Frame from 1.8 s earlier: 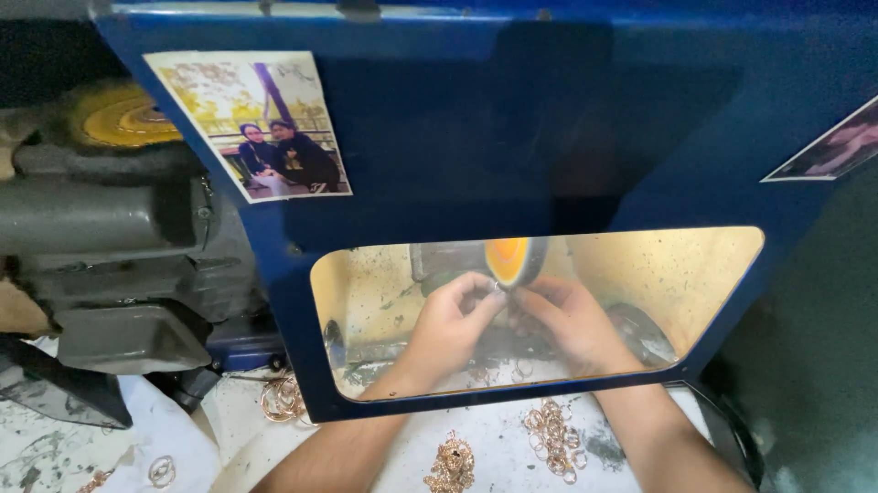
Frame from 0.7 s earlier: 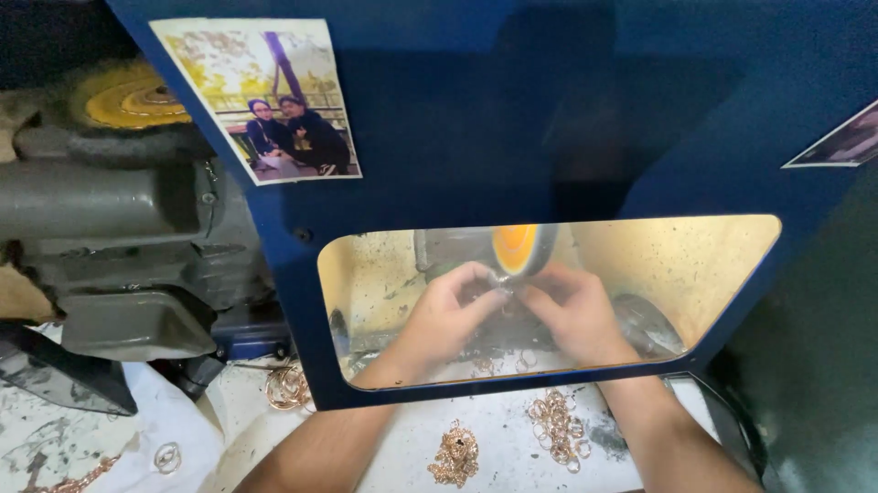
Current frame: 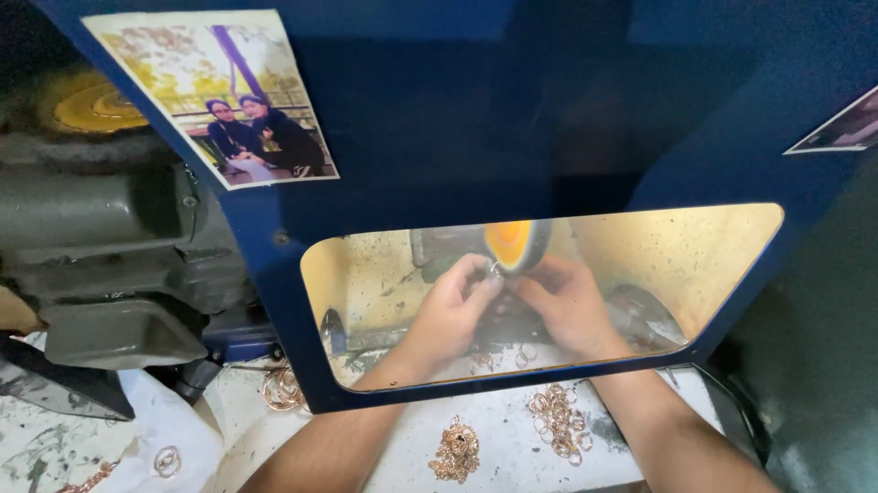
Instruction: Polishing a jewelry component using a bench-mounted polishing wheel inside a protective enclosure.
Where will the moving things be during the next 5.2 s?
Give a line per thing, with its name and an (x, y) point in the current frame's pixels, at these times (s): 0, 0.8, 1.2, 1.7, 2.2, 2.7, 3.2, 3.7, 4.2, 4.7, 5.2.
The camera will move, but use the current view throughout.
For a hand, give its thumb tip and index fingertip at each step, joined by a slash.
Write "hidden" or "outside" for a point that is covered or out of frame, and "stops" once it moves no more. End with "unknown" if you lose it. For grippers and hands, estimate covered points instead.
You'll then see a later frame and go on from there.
small rose-gold ring: (494, 270) (494, 265) (507, 273) (506, 279) (509, 280) (496, 265) (519, 286) stops
left hand: (502, 279)/(506, 276) (494, 272)/(497, 265) (506, 279)/(503, 267) (500, 282)/(499, 275) (503, 284)/(502, 286) (499, 272)/(502, 275) (511, 292)/(511, 293) (512, 300)/(515, 288) (507, 284)/(511, 284) stops
right hand: (505, 282)/(500, 273) (503, 276)/(498, 271) (506, 275)/(503, 267) (508, 285)/(507, 274) (510, 288)/(509, 274) (509, 269)/(510, 266) (524, 290)/(523, 283) (516, 299)/(528, 293) (514, 281)/(529, 282) (520, 285)/(528, 277) (524, 287)/(532, 279)

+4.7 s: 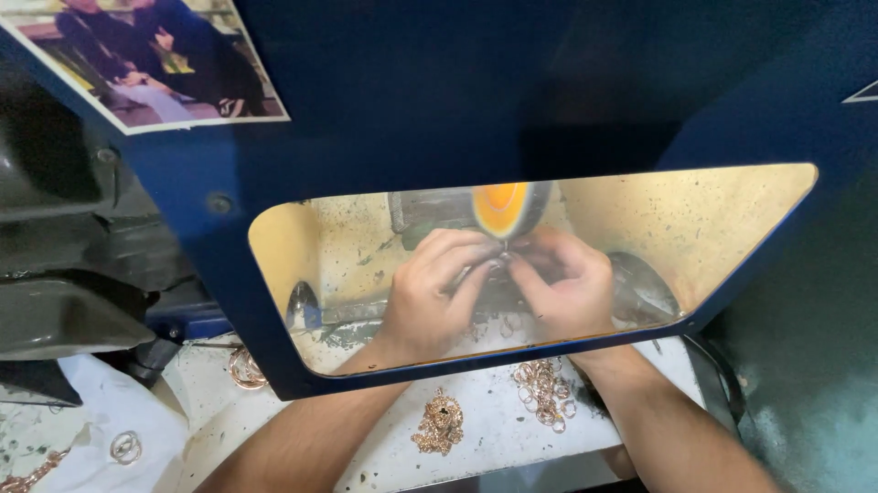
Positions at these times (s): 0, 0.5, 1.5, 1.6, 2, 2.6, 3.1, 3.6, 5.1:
small rose-gold ring: (505, 252) (507, 255) (504, 271) (504, 262) (504, 253) (516, 256) (516, 255) (512, 261) (486, 245)
left hand: (493, 258)/(499, 255) (497, 260)/(504, 256) (490, 270)/(492, 255) (493, 266)/(498, 259) (500, 264)/(498, 257) (515, 275)/(512, 264) (514, 273)/(514, 262) (522, 282)/(513, 266) (479, 241)/(479, 236)
right hand: (506, 256)/(515, 247) (511, 258)/(519, 250) (502, 277)/(505, 278) (498, 268)/(499, 267) (502, 248)/(515, 250) (499, 263)/(512, 262) (500, 259)/(519, 262) (505, 271)/(529, 263) (492, 252)/(486, 244)

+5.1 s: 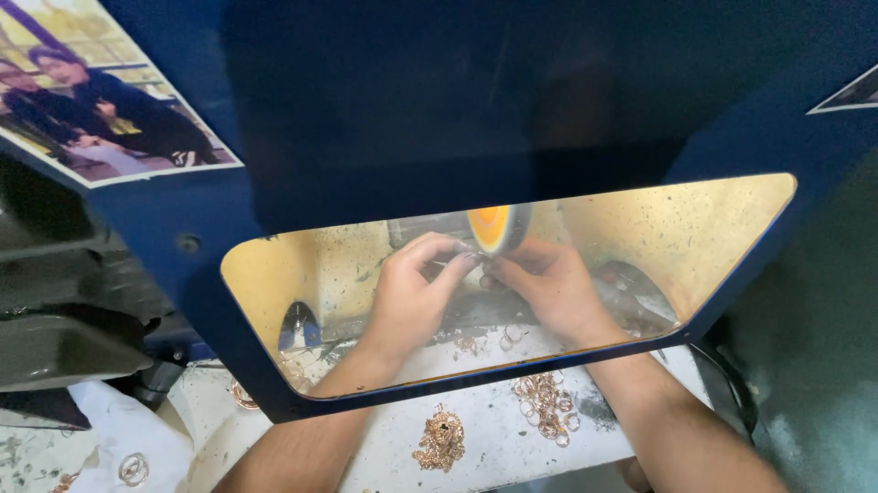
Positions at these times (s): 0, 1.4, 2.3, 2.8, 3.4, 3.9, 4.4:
small rose-gold ring with flat setting: hidden hidden hidden hidden hidden (557, 368) (509, 282)
left hand: (473, 255)/(473, 249) (476, 259)/(476, 258) (478, 259)/(480, 252) (470, 284)/(472, 275) (477, 292)/(475, 283) (480, 295)/(479, 282) (501, 299)/(494, 289)
right hand: (488, 264)/(483, 257) (489, 260)/(483, 257) (485, 258)/(483, 255) (516, 318)/(511, 314) (547, 354)/(533, 336) (565, 374)/(561, 358) (513, 275)/(514, 261)

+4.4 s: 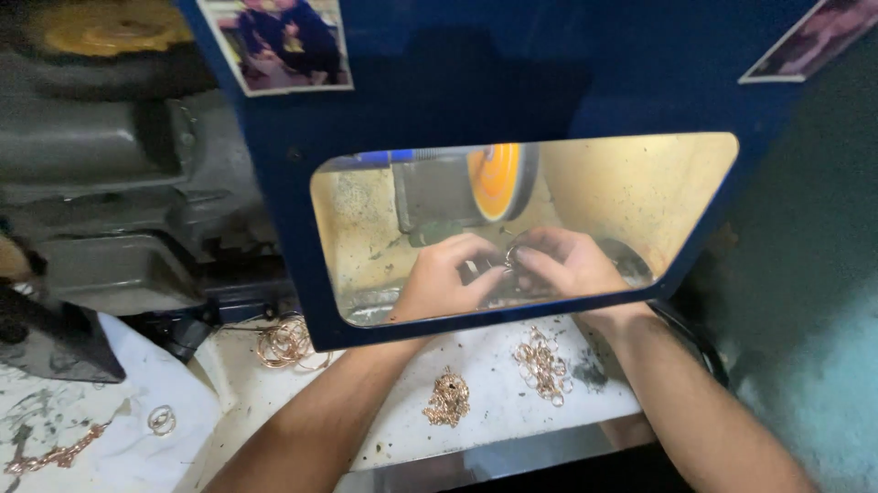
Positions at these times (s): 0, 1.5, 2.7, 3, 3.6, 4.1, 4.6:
small rose-gold ring with flat setting: (512, 257) (488, 243) (490, 246) (487, 235) (491, 246) (493, 236) (494, 244)
left hand: (506, 269)/(500, 260) (484, 240)/(485, 239) stops
right hand: (515, 252)/(514, 243) (485, 249)/(491, 238) (494, 250)/(495, 240) (497, 240)/(493, 236) (500, 246)/(500, 239) (493, 233)/(486, 234) (499, 240)/(495, 236)

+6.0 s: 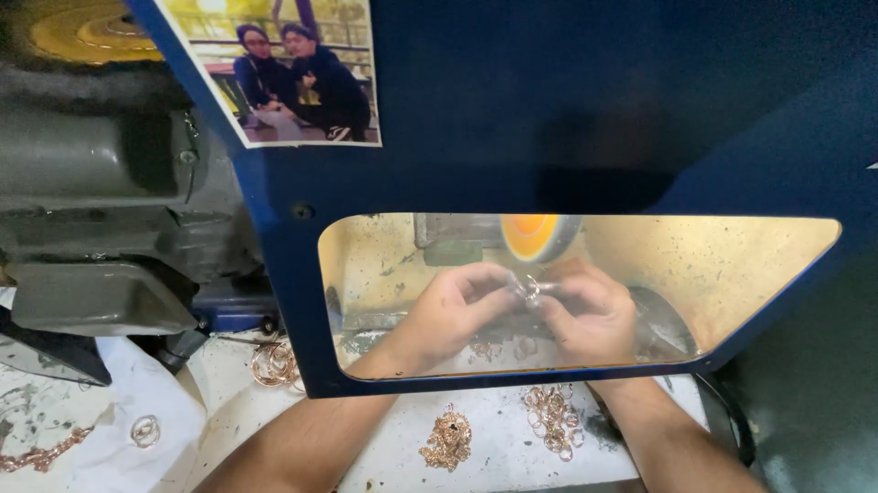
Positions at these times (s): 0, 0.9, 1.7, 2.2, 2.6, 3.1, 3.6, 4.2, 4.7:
small rose-gold ring with flat setting: (531, 290) (528, 303) (519, 275) (515, 262) (520, 283) (511, 262) (524, 275) (517, 278) (514, 260)
left hand: (523, 291)/(531, 287) (531, 309)/(533, 303) (517, 278)/(515, 264) (516, 266)/(520, 262) (522, 294)/(522, 274) (516, 268)/(518, 258) (521, 279)/(521, 265) (514, 279)/(517, 265) (520, 263)/(526, 263)
right hand: (530, 294)/(545, 296) (531, 301)/(540, 290) (520, 286)/(516, 268) (520, 267)/(515, 270) (530, 282)/(533, 273) (525, 265)/(516, 271) (527, 266)/(526, 272) (518, 281)/(518, 271) (512, 266)/(514, 263)

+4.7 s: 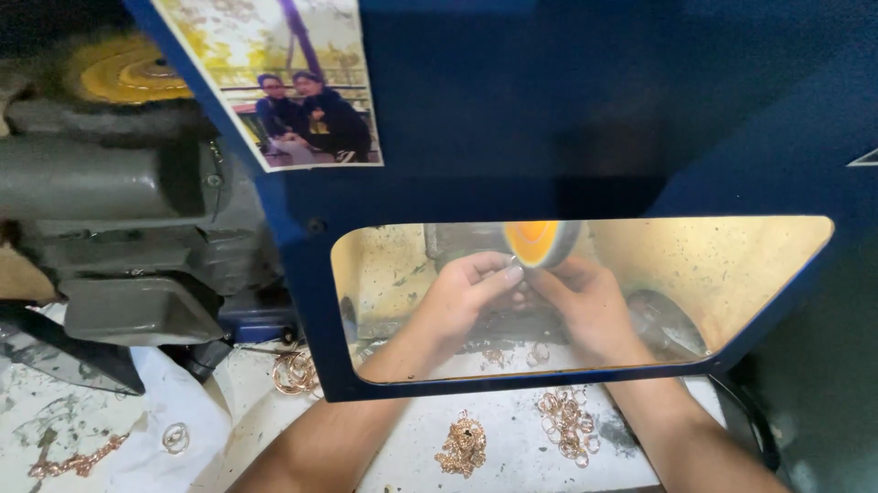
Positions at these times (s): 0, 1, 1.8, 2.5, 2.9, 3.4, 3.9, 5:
small rose-gold ring with flat setting: (519, 264) (524, 286) (524, 280) (521, 269) (524, 282) (528, 291) (523, 282) (529, 277)
left hand: (524, 267)/(531, 267) (525, 297)/(522, 284) (522, 287)/(514, 274) (526, 277)/(521, 284) (522, 289)/(526, 280) (517, 291)/(522, 283) (508, 278)/(522, 274) (519, 282)/(531, 280)
right hand: (517, 270)/(519, 267) (527, 287)/(528, 276) (529, 288)/(530, 277) (523, 276)/(515, 277) (529, 295)/(526, 291) (533, 297)/(538, 288) (527, 292)/(527, 279) (528, 286)/(545, 286)

